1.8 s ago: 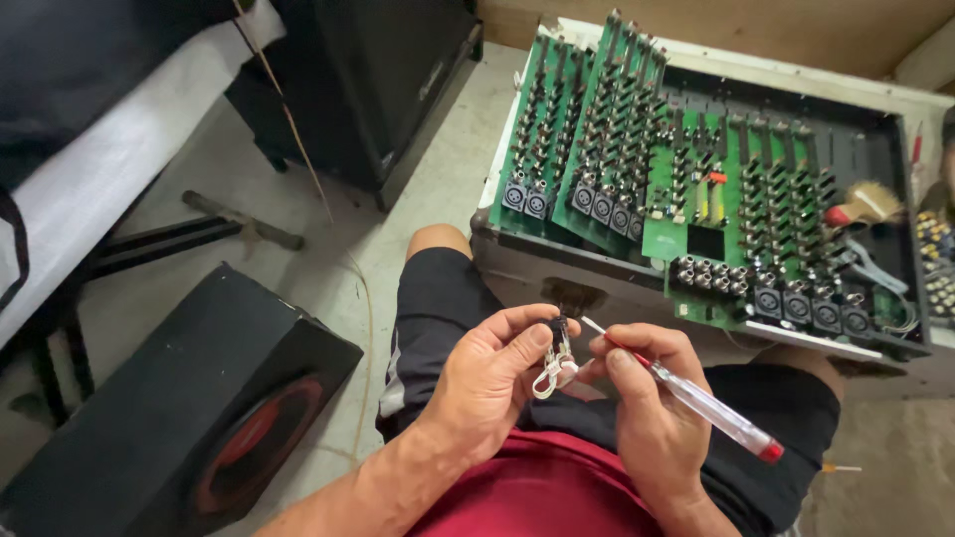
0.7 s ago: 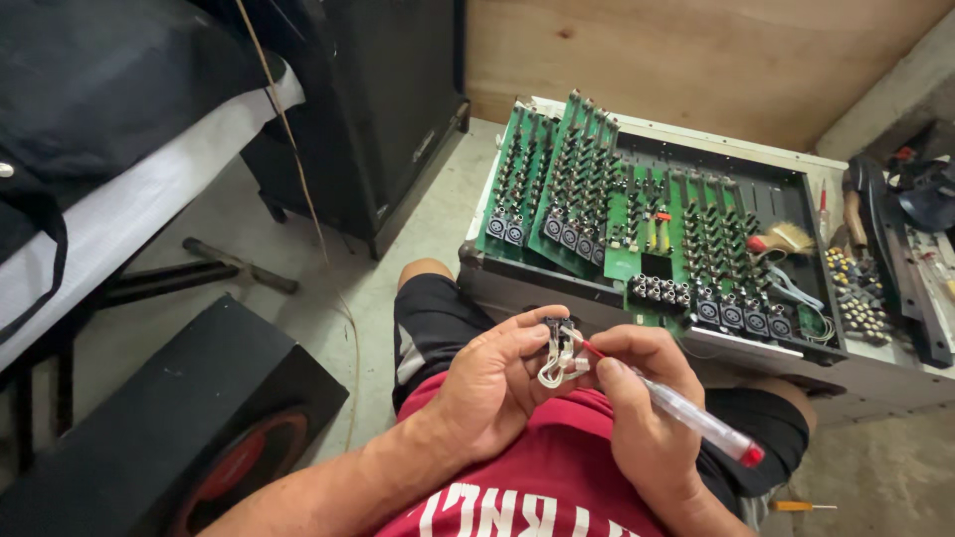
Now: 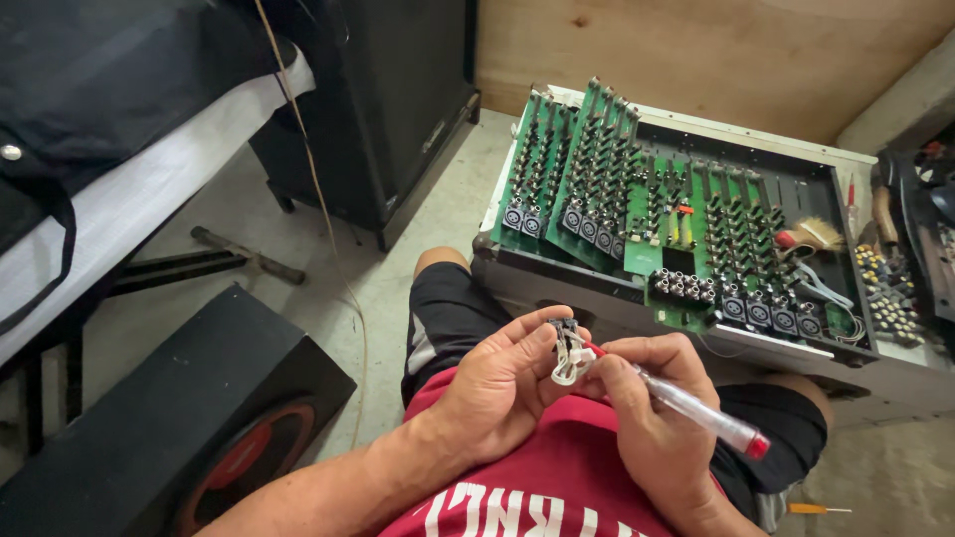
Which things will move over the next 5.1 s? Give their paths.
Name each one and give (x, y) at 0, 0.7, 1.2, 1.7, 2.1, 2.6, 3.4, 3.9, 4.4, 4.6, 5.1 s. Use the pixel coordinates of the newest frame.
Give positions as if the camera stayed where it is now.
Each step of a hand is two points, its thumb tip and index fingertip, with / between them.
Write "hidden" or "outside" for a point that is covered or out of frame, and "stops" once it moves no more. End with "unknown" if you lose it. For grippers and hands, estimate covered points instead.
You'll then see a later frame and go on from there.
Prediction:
clear tester screwdriver with red cap: (679, 398) (687, 419) (683, 427) (670, 423) (665, 425) (663, 423) (665, 421) (663, 417) (661, 413) (692, 406) (709, 422)
right hand: (610, 361)/(616, 356) (613, 373)/(626, 367) (605, 375)/(606, 370) (593, 369)/(596, 359) (590, 368)/(593, 358) (587, 364)/(593, 359) (588, 367)/(597, 362) (589, 365)/(597, 360) (580, 365)/(589, 359) (616, 359)/(627, 347) (635, 376)/(641, 359)

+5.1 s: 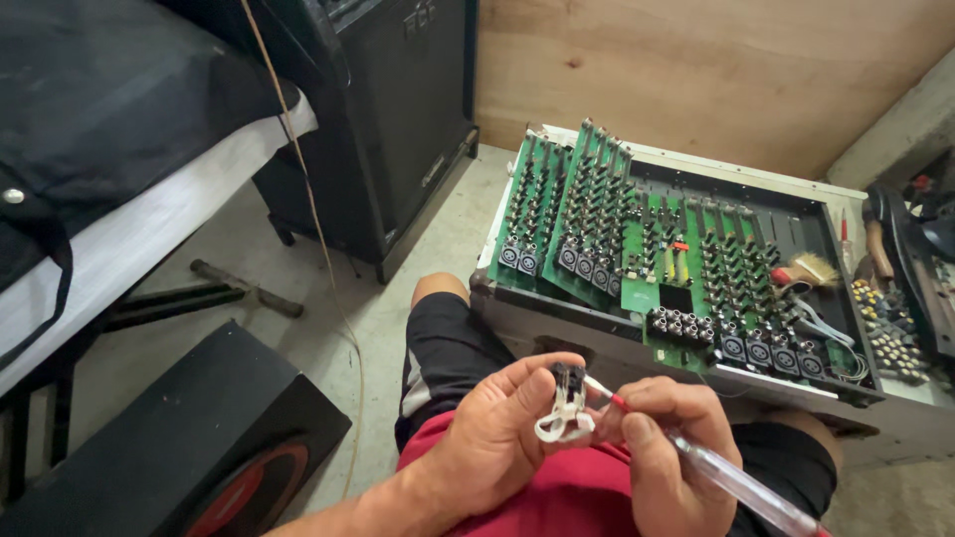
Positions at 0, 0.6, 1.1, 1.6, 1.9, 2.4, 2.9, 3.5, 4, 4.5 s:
small black jack connector with white wires: (566, 401) (558, 416) (565, 416) (566, 420) (565, 415) (562, 418) (550, 412) (552, 408) stops
clear tester screwdriver with red cap: (713, 467) (681, 494) (684, 499) (681, 503) (688, 502) (681, 495) (676, 440) (691, 439) (692, 455) (702, 443)
left hand: (538, 375)/(575, 363) (535, 381)/(577, 376) (540, 383)/(566, 372) (543, 386)/(562, 373) (540, 382)/(564, 370) (542, 381)/(570, 369) (533, 372)/(566, 369) (532, 372)/(561, 371) (536, 377)/(555, 368) (535, 374)/(556, 365)
right hand: (636, 417)/(642, 399) (605, 433)/(622, 420) (592, 429)/(610, 416) (587, 429)/(602, 422) (597, 432)/(614, 430) (592, 429)/(605, 418) (595, 410)/(595, 398) (615, 403)/(617, 383) (604, 416)/(607, 406) (619, 424)/(620, 419)

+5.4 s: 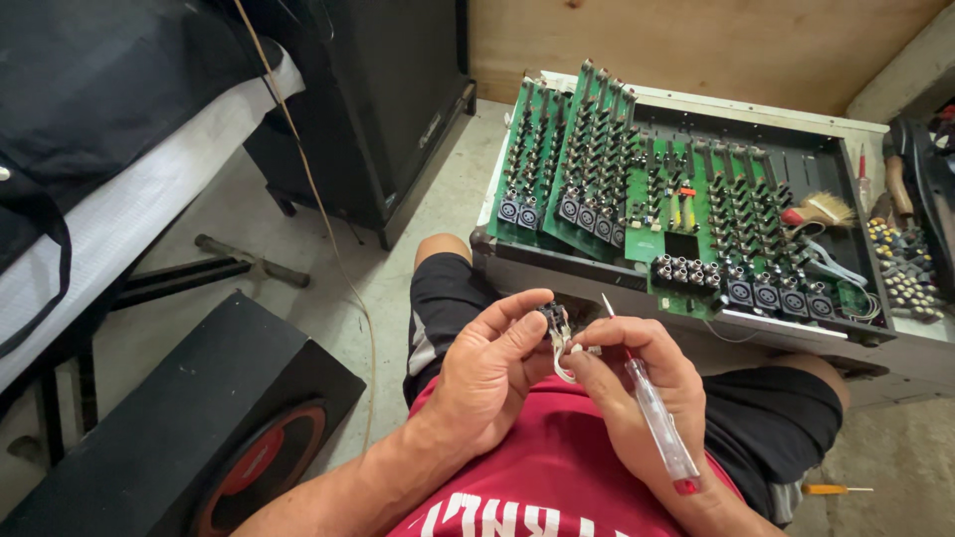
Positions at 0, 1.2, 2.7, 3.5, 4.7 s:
clear tester screwdriver with red cap: (651, 403) (656, 399) (693, 415) (669, 389) (647, 394)
left hand: (532, 319)/(545, 300) (543, 322)/(558, 302) (531, 316)/(543, 284) (542, 342)/(548, 288) (539, 330)/(530, 294)
right hand: (573, 361)/(590, 338) (574, 360)/(593, 338) (623, 358)/(643, 340) (596, 348)/(603, 326) (569, 376)/(587, 327)

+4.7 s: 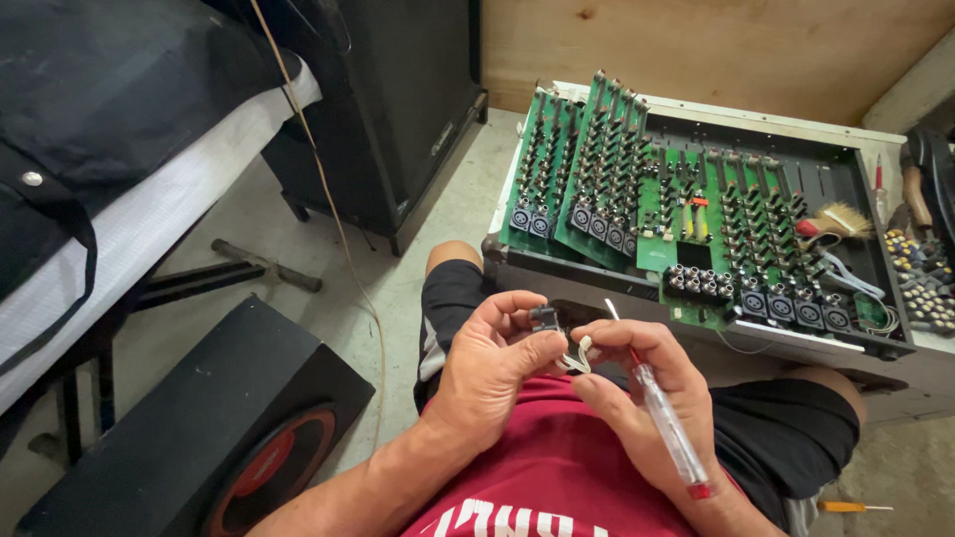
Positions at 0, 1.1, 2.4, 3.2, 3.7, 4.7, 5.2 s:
clear tester screwdriver with red cap: (658, 404) (686, 386) (694, 405) (663, 419) (652, 426) stops
left hand: (549, 338)/(541, 301) (554, 347)/(555, 303) (535, 328)/(554, 300) stops
right hand: (579, 385)/(598, 336) (623, 338)/(612, 333) (639, 377)/(631, 345) (601, 378)/(609, 369) stops

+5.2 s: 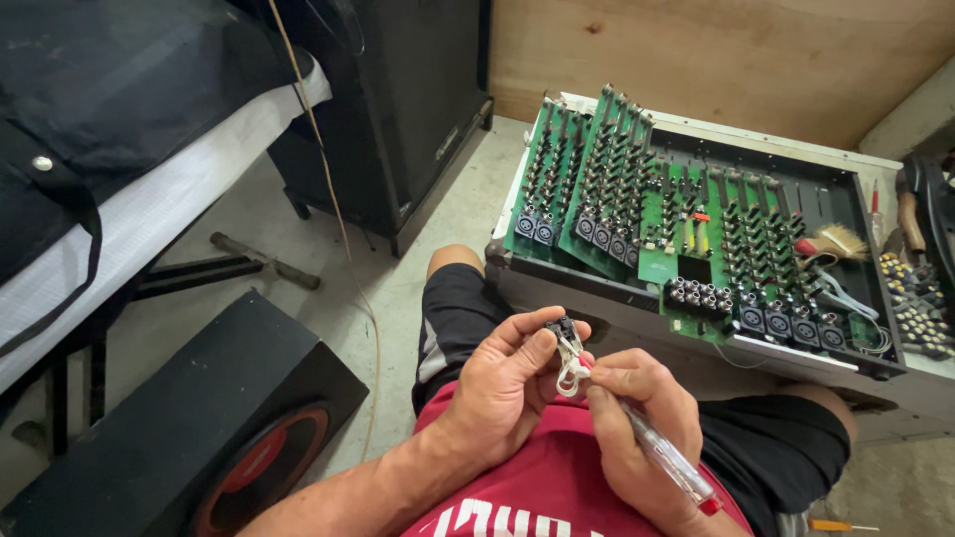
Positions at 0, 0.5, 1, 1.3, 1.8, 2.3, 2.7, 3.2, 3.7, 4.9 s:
small black jack connector with white wires: (569, 355) (569, 351) (555, 348) (561, 354) (569, 373) (567, 373) (565, 373) (563, 376) (562, 375) (563, 366)
clear tester screwdriver with red cap: (648, 431) (643, 423) (690, 422) (695, 419) (666, 441) (679, 448) (669, 450) (657, 450) (655, 451) (663, 454)
left hand: (539, 334)/(555, 315) (542, 333)/(555, 313) (530, 319)/(553, 300) (533, 325)/(557, 306) (539, 339)/(569, 315) (536, 339)/(561, 322) (537, 340)/(560, 322) (533, 353)/(552, 330) (531, 352)/(550, 331) (534, 344)/(550, 321)
right hand: (594, 383)/(602, 377) (590, 383)/(597, 367) (644, 386)/(650, 359) (656, 383)/(658, 350) (617, 415)/(638, 395) (626, 403)/(631, 383) (606, 396)/(620, 386) (588, 391)/(603, 381) (587, 388)/(606, 382) (578, 388)/(600, 388)

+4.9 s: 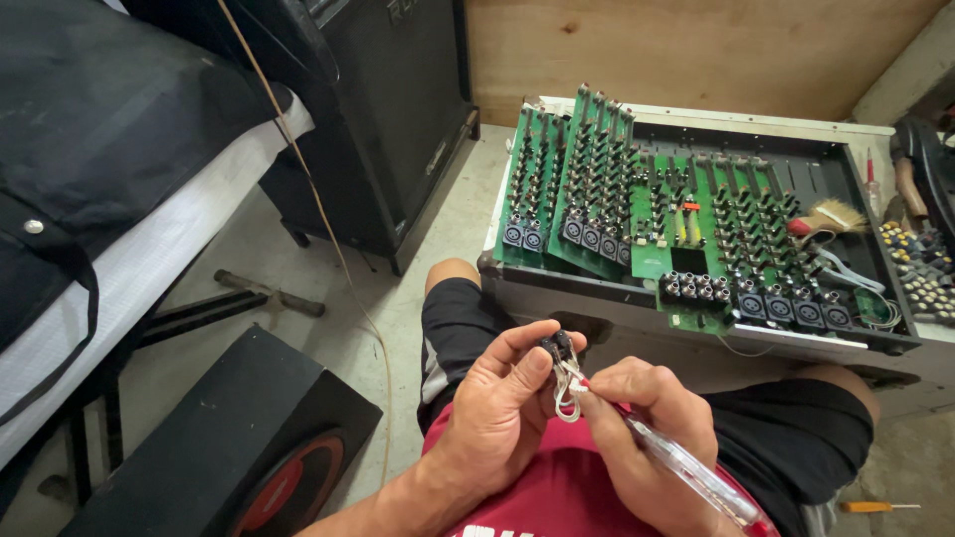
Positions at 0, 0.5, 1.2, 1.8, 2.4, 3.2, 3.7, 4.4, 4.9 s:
clear tester screwdriver with red cap: (675, 455) (675, 445) (674, 453) (670, 450) (671, 447) (667, 448) (667, 446) (684, 415) (688, 391)
left hand: (534, 353)/(549, 328) (536, 351)/(548, 329) (540, 352)/(556, 332) (537, 346)/(562, 327) (543, 349)/(570, 335) (537, 346)/(557, 326) stops
right hand: (582, 394)/(604, 392) (579, 387)/(596, 385) (584, 393)/(608, 386) (585, 394)/(601, 391) (588, 390)/(607, 375) (601, 403)/(598, 384) (600, 397)/(594, 378) (618, 384)/(603, 370) (643, 373)/(617, 357)

